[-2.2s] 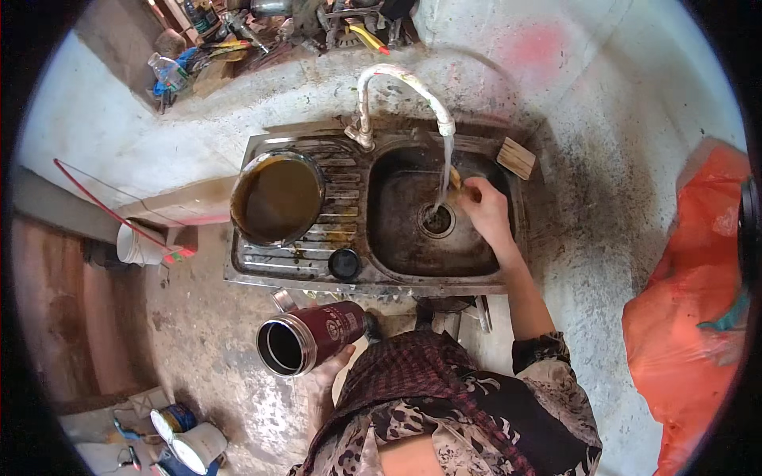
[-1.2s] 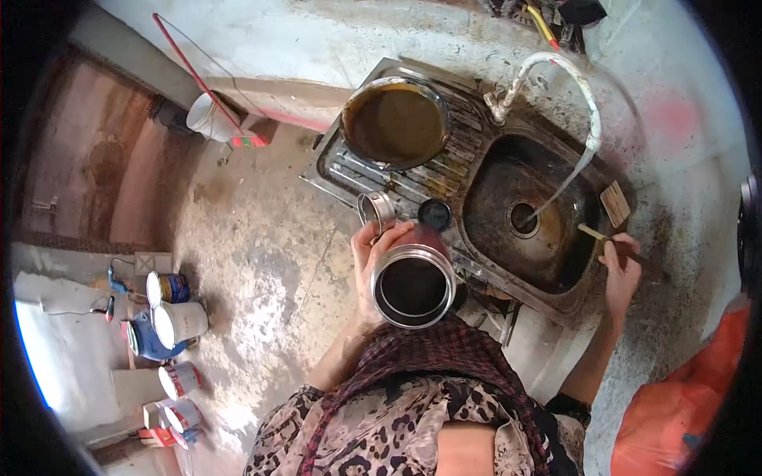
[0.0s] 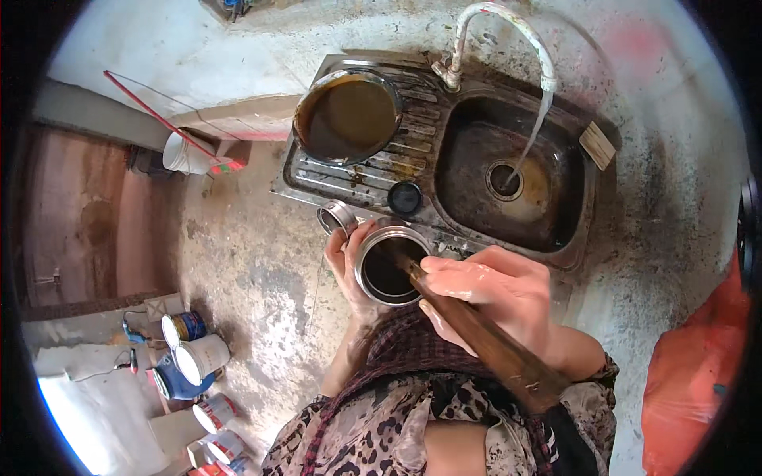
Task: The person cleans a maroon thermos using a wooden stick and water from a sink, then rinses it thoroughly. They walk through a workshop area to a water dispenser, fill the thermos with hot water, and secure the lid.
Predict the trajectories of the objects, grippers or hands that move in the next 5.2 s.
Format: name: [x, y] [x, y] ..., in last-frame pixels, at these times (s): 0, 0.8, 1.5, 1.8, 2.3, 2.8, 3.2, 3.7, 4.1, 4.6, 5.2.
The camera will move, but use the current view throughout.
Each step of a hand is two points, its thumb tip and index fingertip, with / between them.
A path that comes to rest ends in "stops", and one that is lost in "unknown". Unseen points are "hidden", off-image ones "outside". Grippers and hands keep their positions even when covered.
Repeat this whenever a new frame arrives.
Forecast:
maroon thermos: [392, 262] [382, 255] [376, 263] [384, 264] [371, 256] [388, 266] [371, 258] [378, 249] [367, 256] [322, 274] [343, 261]
long wooden stick: [467, 321] [494, 317] [466, 347] [462, 353] [485, 353] [470, 324] [534, 323] [609, 189] [573, 185] [470, 165] [404, 312]
small steel strainer cup: [336, 219] [328, 218] [324, 222] [326, 223] [318, 221] [321, 227] [300, 223] [302, 212] [289, 222] [251, 252] [272, 239]
left hand: [391, 254]/[363, 228] [396, 256]/[356, 224] [382, 251]/[355, 227] [388, 254]/[355, 230] [396, 263]/[323, 230] [372, 252]/[348, 231] [365, 247]/[330, 224] [378, 246]/[334, 216] [358, 244]/[314, 223] [348, 260]/[270, 253] [330, 250]/[295, 239]
right hand: [440, 304]/[436, 280] [453, 313]/[475, 289] [449, 357]/[438, 331] [442, 354]/[433, 331] [499, 399]/[497, 400] [445, 315]/[444, 315] [606, 414]/[618, 388] [636, 203]/[638, 197] [568, 188]/[568, 179] [472, 175]/[467, 157] [471, 370]/[460, 341]

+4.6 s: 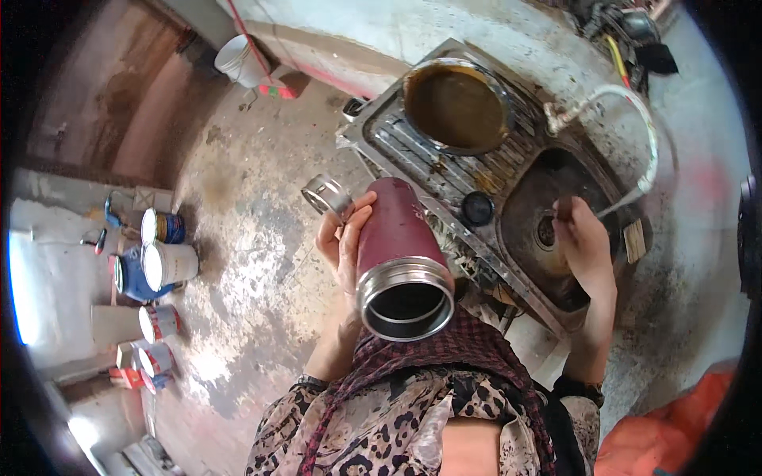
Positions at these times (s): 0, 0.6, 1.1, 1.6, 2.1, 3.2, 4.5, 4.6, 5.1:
maroon thermos: [399, 252] [417, 246] [418, 250] [422, 251] [417, 248] [399, 248] [372, 247] [369, 257] [338, 245]
long wooden stick: [563, 214] [576, 334] [587, 338] [544, 344] [570, 332] [602, 211] [502, 125] [491, 121] [483, 137]
small steel strainer cup: [326, 195] [350, 190] [352, 196] [354, 197] [349, 193] [333, 199] [305, 207] [300, 219] [271, 224]
left hand: [424, 248]/[357, 208] [404, 228]/[379, 203] [411, 233]/[385, 205] [423, 240]/[391, 208] [410, 232]/[381, 204] [400, 235]/[369, 206] [372, 234]/[336, 212] [361, 238]/[329, 221] [331, 235]/[297, 221]
right hand: [561, 223]/[563, 206] [617, 385]/[622, 364] [529, 322]/[543, 303] [488, 318]/[517, 295] [493, 323]/[541, 297] [618, 223]/[636, 217] [494, 152]/[507, 135] [488, 145]/[500, 130] [426, 200]/[412, 195]

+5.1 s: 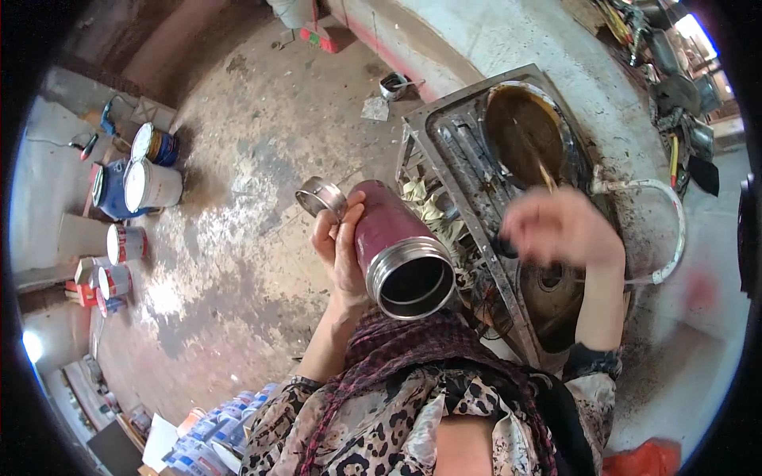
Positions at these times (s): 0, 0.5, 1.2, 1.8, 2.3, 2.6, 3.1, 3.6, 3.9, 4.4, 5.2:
maroon thermos: [395, 246] [413, 243] [452, 283] [476, 270] [501, 266] [502, 256] [471, 233] [489, 241] [505, 256] [489, 235] [524, 270]
small steel strainer cup: [320, 196] [364, 176] [392, 214] [422, 198] [471, 215] [497, 229] [436, 144] [464, 153] [482, 174] [467, 157] [501, 203]
left hand: [385, 230]/[358, 206] [419, 226]/[401, 200] [447, 262]/[436, 234] [462, 251]/[465, 224] [480, 249]/[506, 236] [481, 258]/[492, 255] [465, 216]/[475, 183] [483, 221]/[496, 191] [491, 225]/[519, 211] [475, 220]/[498, 195] [505, 243]/[540, 236]
right hand: [519, 242]/[503, 229] [594, 273]/[584, 251] [580, 288]/[578, 280] [564, 313]/[568, 296] [502, 367]/[505, 347] [491, 351]/[492, 349] [553, 380]/[560, 349] [557, 375]/[553, 347] [529, 378]/[532, 328] [579, 346]/[577, 317] [500, 351]/[503, 339]

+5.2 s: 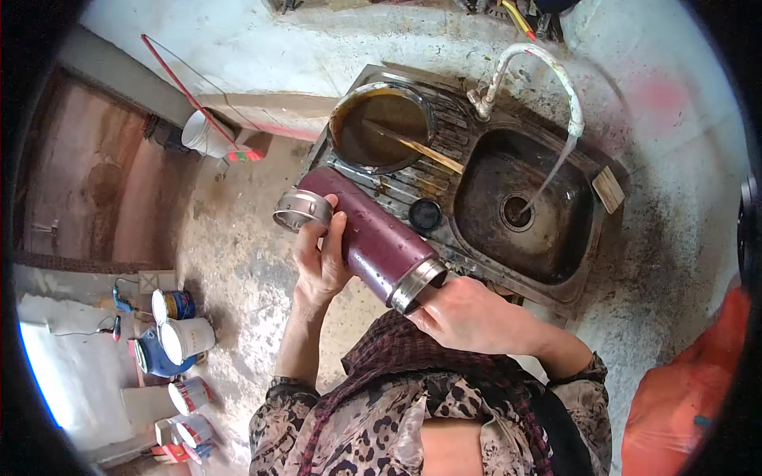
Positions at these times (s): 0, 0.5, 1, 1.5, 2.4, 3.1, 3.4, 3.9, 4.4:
maroon thermos: [374, 239] [372, 232] [354, 231] [350, 240] [377, 228] [505, 228] [526, 231] [535, 230] [530, 183]
small steel strainer cup: [302, 211] [301, 199] [285, 197] [282, 205] [295, 183] [475, 164] [501, 176] [518, 176] [506, 172]
left hand: [355, 229]/[338, 209] [350, 224]/[335, 203] [342, 224]/[317, 201] [338, 228]/[312, 210] [356, 206]/[330, 188] [523, 243]/[505, 187] [534, 247]/[511, 189] [551, 252]/[538, 196] [541, 216]/[514, 182]
right hand: [419, 316]/[420, 304] [439, 309]/[425, 297] [459, 283]/[433, 274] [464, 280]/[446, 278] [452, 375]/[417, 342] [579, 283]/[574, 264] [586, 275]/[585, 261] [588, 278]/[588, 265] [586, 290]/[585, 280]

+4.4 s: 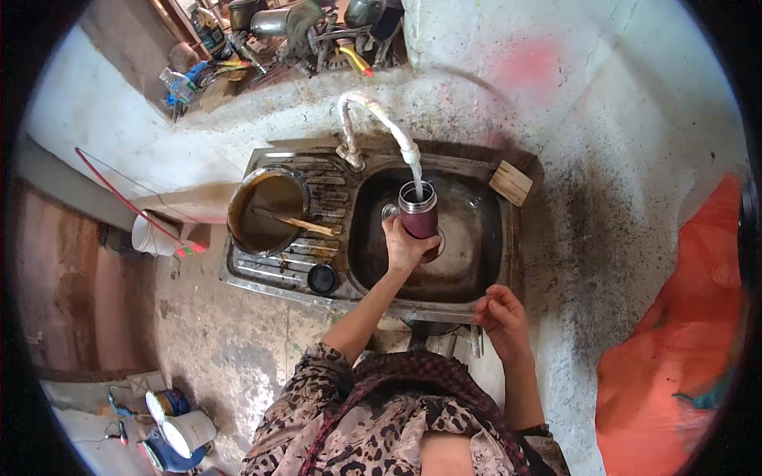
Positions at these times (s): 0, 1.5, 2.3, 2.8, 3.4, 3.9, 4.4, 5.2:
maroon thermos: [418, 213] [343, 286] [381, 277] [434, 269] [454, 252] [463, 229] [436, 217] [434, 227]
small steel strainer cup: [391, 212] [306, 238] [334, 223] [333, 232] [264, 280] [255, 283] [254, 285] [262, 283]
left hand: [438, 240]/[403, 217] [370, 290]/[333, 249] [389, 284]/[361, 236] [398, 309]/[358, 239] [323, 320]/[279, 281] [313, 322]/[273, 285] [312, 329]/[270, 288] [319, 330]/[280, 287]
right hand: [494, 301]/[489, 291] [425, 189]/[415, 190] [386, 294]/[393, 213] [410, 292]/[426, 239] [480, 267]/[472, 233] [476, 263]/[482, 222] [415, 242]/[433, 214] [423, 257]/[440, 220]

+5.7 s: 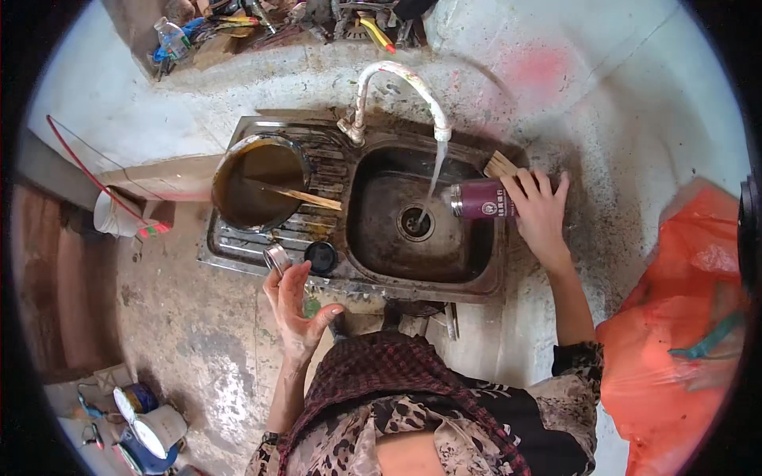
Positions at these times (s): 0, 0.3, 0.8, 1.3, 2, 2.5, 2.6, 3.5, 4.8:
maroon thermos: [488, 199] [524, 183] [550, 199] [519, 229] [493, 225] [485, 227] [470, 228] [425, 192] [424, 191]
small steel strainer cup: [277, 258] [278, 255] [270, 263] [267, 269] [273, 265] [283, 248] [292, 243] [256, 284] [265, 282]
left hand: [343, 310]/[298, 264] [344, 309]/[298, 261] [334, 316]/[287, 268] [332, 323]/[281, 272] [334, 319]/[283, 268] [343, 310]/[298, 256] [353, 307]/[310, 252] [311, 323]/[272, 287] [321, 322]/[282, 287]
right hand: [522, 204]/[509, 176] [546, 187]/[532, 164] [512, 217]/[541, 179] [499, 238]/[533, 187] [478, 229]/[515, 183] [475, 231]/[507, 186] [471, 227]/[498, 185] [409, 223]/[430, 191] [431, 184]/[419, 185]

